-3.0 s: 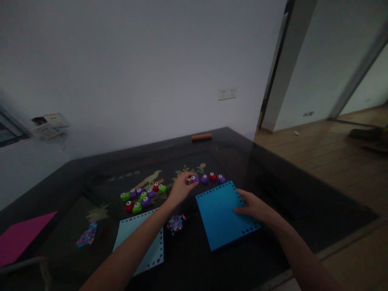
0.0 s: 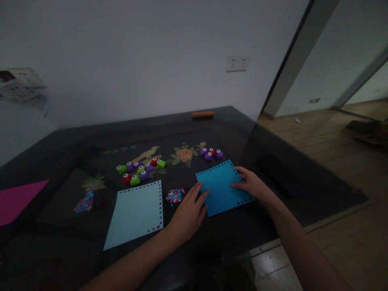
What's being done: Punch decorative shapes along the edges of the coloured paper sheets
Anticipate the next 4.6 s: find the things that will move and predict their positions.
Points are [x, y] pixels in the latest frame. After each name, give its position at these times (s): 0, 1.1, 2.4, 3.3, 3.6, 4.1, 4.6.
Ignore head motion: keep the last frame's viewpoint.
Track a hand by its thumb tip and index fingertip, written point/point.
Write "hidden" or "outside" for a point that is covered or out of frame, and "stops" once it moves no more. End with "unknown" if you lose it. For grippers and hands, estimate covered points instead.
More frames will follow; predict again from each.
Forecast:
left hand: [205, 206]/[210, 192] [205, 205]/[209, 191] [194, 203]/[204, 190] [132, 195]/[137, 186] [138, 207]/[138, 186] [137, 207]/[138, 187] [127, 195]/[127, 185]
right hand: [230, 184]/[229, 171] [236, 180]/[234, 174] [237, 177]/[236, 172] [171, 182]/[168, 178] [151, 198]/[149, 180] stops

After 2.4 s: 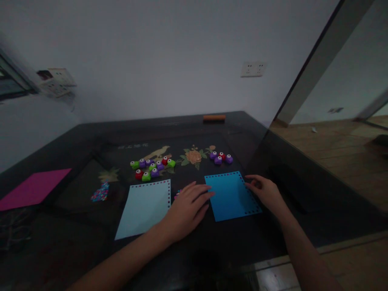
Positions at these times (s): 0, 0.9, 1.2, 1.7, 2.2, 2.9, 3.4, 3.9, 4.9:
pale blue paper sheet: [145, 207] [145, 207] [146, 208] [146, 208] [146, 205] [143, 199] [151, 185] [153, 183] [126, 164]
left hand: [204, 205]/[213, 194] [143, 191]/[148, 183] [148, 203]/[149, 182] [147, 203]/[149, 184] [139, 190]/[139, 180] [133, 198]/[126, 204] [144, 196]/[148, 190] [150, 205]/[156, 197] [136, 182]/[139, 179]
right hand: [247, 184]/[246, 179] [182, 182]/[178, 178] [160, 196]/[160, 178] [161, 196]/[160, 182] [162, 196]/[161, 181] [162, 187]/[162, 178] [166, 167]/[175, 167] [167, 164]/[172, 163] [175, 163]/[175, 163]

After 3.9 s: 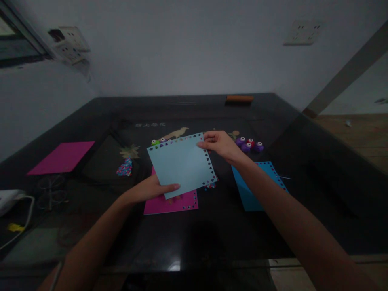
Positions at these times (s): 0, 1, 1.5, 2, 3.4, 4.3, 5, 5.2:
pale blue paper sheet: [182, 165] [152, 141] [148, 139] [153, 141] [184, 152] hidden [190, 157] [189, 157]
green craft punch: [194, 145] [194, 145] [194, 145] [198, 146] [215, 171] [215, 173] [217, 172] [218, 171]
left hand: [178, 187]/[181, 178] [163, 161]/[163, 159] [163, 160]/[163, 154] [170, 162]/[169, 158] [197, 175]/[193, 166] unknown
right hand: [197, 146]/[203, 145] [201, 145]/[200, 146] [190, 148]/[194, 145] [195, 149]/[197, 146] [213, 178]/[212, 168] [213, 180]/[214, 170] [214, 179]/[213, 170] [214, 177]/[214, 169]

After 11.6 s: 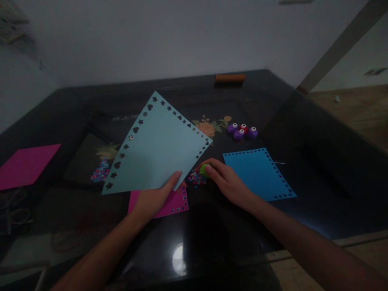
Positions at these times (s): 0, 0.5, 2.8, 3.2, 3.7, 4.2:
pale blue paper sheet: [157, 148] [159, 147] [170, 153] [173, 157] [174, 153] [199, 162]
green craft punch: [204, 170] [203, 173] [236, 130] [233, 133] [236, 135] [236, 135]
right hand: [203, 167]/[198, 171] [199, 174]/[196, 175] [231, 131]/[234, 127] [230, 135]/[231, 131] [248, 119]/[247, 120] [253, 157]/[242, 158]

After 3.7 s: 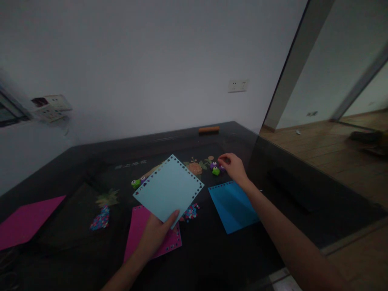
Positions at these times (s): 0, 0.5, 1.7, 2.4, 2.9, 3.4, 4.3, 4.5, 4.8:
pale blue paper sheet: [169, 190] [187, 195] [213, 202] [240, 201] [237, 201] stops
left hand: [178, 210]/[178, 213] [183, 216]/[184, 225] [189, 222]/[187, 237] [219, 222]/[222, 215] [222, 225]/[222, 207] stops
right hand: [219, 160]/[219, 160] [222, 186]/[218, 189] [226, 193]/[227, 189] [250, 193]/[251, 186] [247, 193]/[247, 186] [248, 193]/[247, 186] [249, 190]/[248, 187] stops

